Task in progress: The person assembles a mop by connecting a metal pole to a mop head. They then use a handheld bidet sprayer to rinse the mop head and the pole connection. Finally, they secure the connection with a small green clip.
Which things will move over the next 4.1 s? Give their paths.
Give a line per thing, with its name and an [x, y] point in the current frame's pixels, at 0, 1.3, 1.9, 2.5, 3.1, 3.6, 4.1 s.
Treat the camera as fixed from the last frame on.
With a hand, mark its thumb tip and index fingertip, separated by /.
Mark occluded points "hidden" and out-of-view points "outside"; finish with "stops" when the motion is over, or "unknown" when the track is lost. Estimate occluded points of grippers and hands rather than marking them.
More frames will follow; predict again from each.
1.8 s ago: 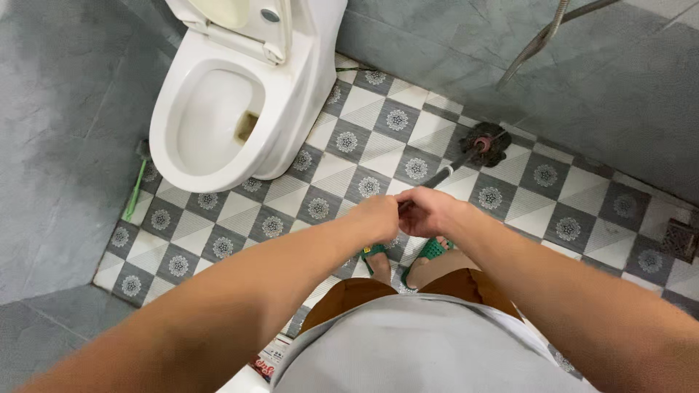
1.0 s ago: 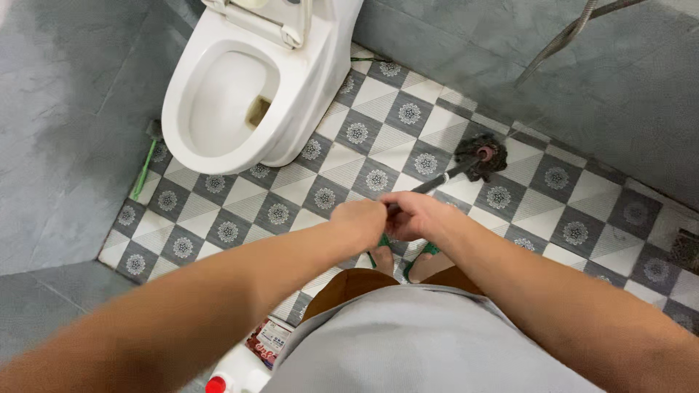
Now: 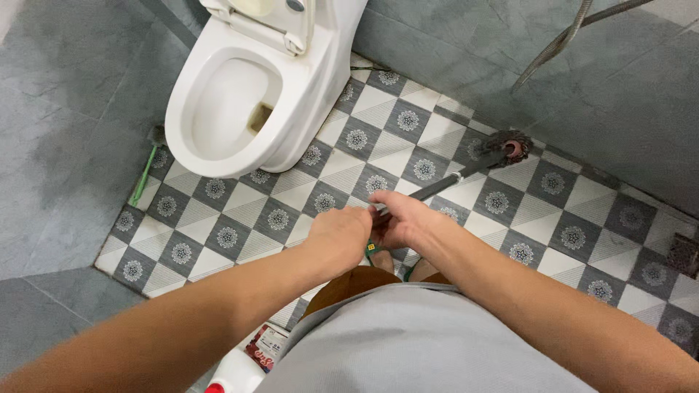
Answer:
string mop with metal pole: [437, 188] [429, 194] [430, 189] [429, 191] [435, 193] [424, 198] [426, 204]
left hand: [359, 237]/[361, 223] [385, 250]/[393, 244] [375, 235]/[369, 227] [364, 240]/[352, 245] [386, 230]/[379, 225] [355, 250]/[346, 254] [378, 246]/[379, 248]
right hand: [372, 199]/[369, 211] [380, 218]/[375, 226] [389, 199]/[388, 208] [376, 203]/[367, 209] [396, 203]/[393, 207] [364, 213]/[362, 221] [380, 220]/[381, 226]

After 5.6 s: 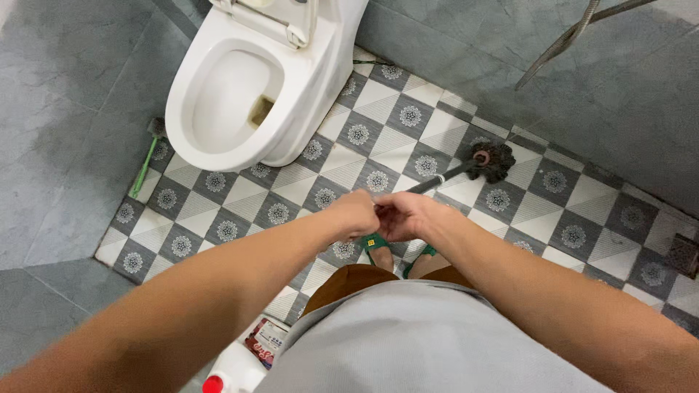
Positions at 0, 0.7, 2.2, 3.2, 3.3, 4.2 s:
string mop with metal pole: [425, 187] [434, 188] [416, 201] [417, 194] [415, 194] [407, 196]
left hand: [363, 225]/[365, 221] [368, 238]/[357, 238] [372, 247]/[363, 238] [375, 231]/[369, 219] [373, 231]/[365, 218] [371, 232]/[360, 239]
right hand: [373, 199]/[375, 203] [368, 207]/[372, 217] [368, 217]/[369, 221] [375, 204]/[369, 216] [380, 203]/[373, 215] [369, 207]/[365, 216]

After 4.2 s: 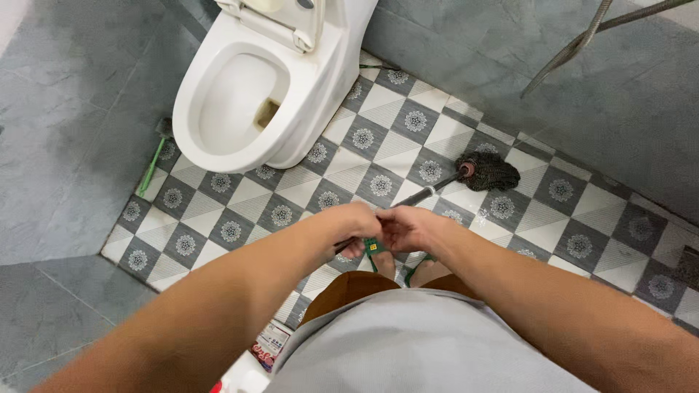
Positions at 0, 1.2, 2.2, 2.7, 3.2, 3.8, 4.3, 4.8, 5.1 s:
string mop with metal pole: [415, 199] [418, 197] [427, 198] [425, 192] [424, 204] [426, 196] [433, 192] [429, 173] [404, 131]
left hand: [378, 235]/[367, 241] [366, 233]/[359, 246] [363, 241]/[353, 244] [374, 229]/[367, 236] [358, 254]/[353, 253] [379, 239]/[376, 247] [384, 231]/[378, 222] [407, 197]/[402, 181] [458, 153]/[459, 138]
right hand: [377, 209]/[372, 218] [378, 206]/[373, 215] [372, 212]/[367, 217] [382, 203]/[377, 209] [372, 222]/[362, 227] [382, 216]/[387, 218] [388, 208]/[384, 209] [417, 169]/[408, 176] [450, 149]/[439, 153]

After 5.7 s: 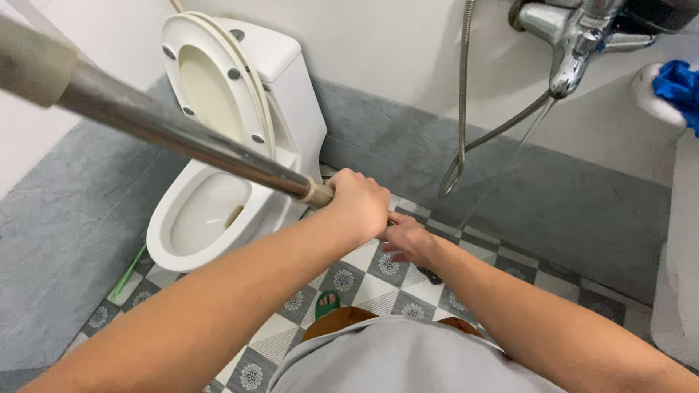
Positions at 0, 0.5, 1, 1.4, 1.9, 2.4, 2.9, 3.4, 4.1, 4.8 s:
string mop with metal pole: [321, 195] [345, 239] [339, 242] [330, 232] [331, 247] [343, 243] [337, 242] [326, 237] [319, 241] [332, 230]
left hand: [365, 226]/[364, 209] [308, 241]/[317, 233] [256, 262]/[247, 260] [230, 255]/[227, 253] [261, 265]/[254, 266] [270, 267]/[263, 268] [272, 261]/[272, 263] [245, 261]/[240, 259] [258, 265]/[258, 263] [281, 254]/[276, 259]
right hand: [375, 232]/[378, 218] [353, 231]/[347, 237] [312, 247]/[309, 247] [295, 242]/[292, 242] [309, 252]/[306, 255] [307, 250]/[305, 251] [304, 252]/[304, 259] [281, 251]/[283, 259] [290, 244]/[286, 252] [304, 240]/[303, 248]

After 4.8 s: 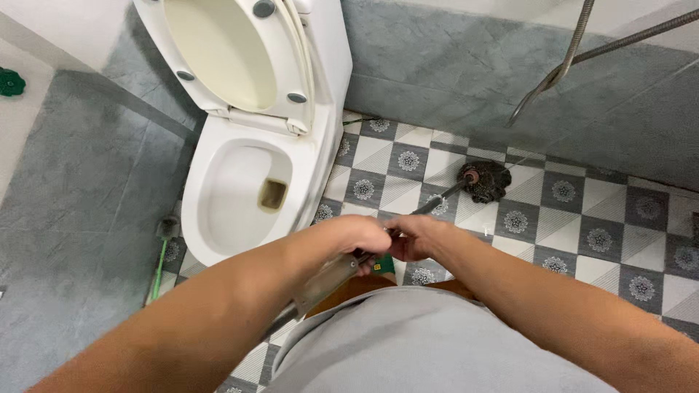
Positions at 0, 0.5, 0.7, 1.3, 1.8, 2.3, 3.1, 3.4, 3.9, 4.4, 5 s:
string mop with metal pole: [428, 206] [434, 204] [435, 204] [426, 222] [430, 218] stops
left hand: [379, 251]/[377, 258] [385, 249]/[379, 234] [371, 250]/[363, 232] [352, 271]/[362, 267] [361, 264]/[353, 268] [379, 264]/[369, 250] [378, 262]/[381, 261] [381, 257]/[374, 249] [368, 254]/[356, 253] [382, 246]/[369, 254] [370, 259]/[368, 264]
right hand: [385, 222]/[386, 232] [388, 219]/[385, 221] [382, 217]/[379, 217] [375, 232]/[369, 237] [377, 233]/[372, 237] [376, 234]/[369, 242] [371, 236]/[377, 247] [378, 232]/[374, 240] [383, 221]/[378, 226] [387, 221]/[381, 231] [391, 228]/[387, 233]

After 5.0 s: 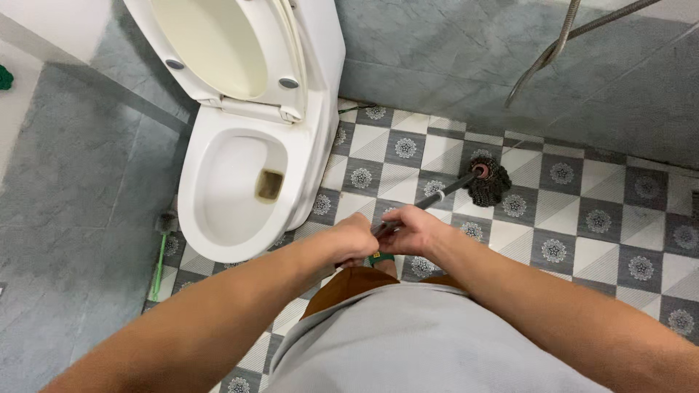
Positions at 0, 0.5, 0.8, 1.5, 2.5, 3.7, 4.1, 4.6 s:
string mop with metal pole: [425, 204] [428, 200] [421, 212] [440, 201] [468, 189] [412, 195] [414, 197] [423, 189]
left hand: [364, 247]/[362, 253] [377, 251]/[366, 250] [366, 265]/[356, 268] [369, 248]/[362, 244] [417, 237]/[405, 240] [360, 224]/[357, 230] [367, 230]/[361, 235] [348, 235]/[341, 219]
right hand: [385, 217]/[381, 221] [380, 218]/[383, 221] [373, 233]/[372, 236] [380, 215]/[378, 221] [411, 210]/[411, 217] [367, 202]/[363, 207] [370, 211]/[366, 217] [362, 209]/[364, 214]

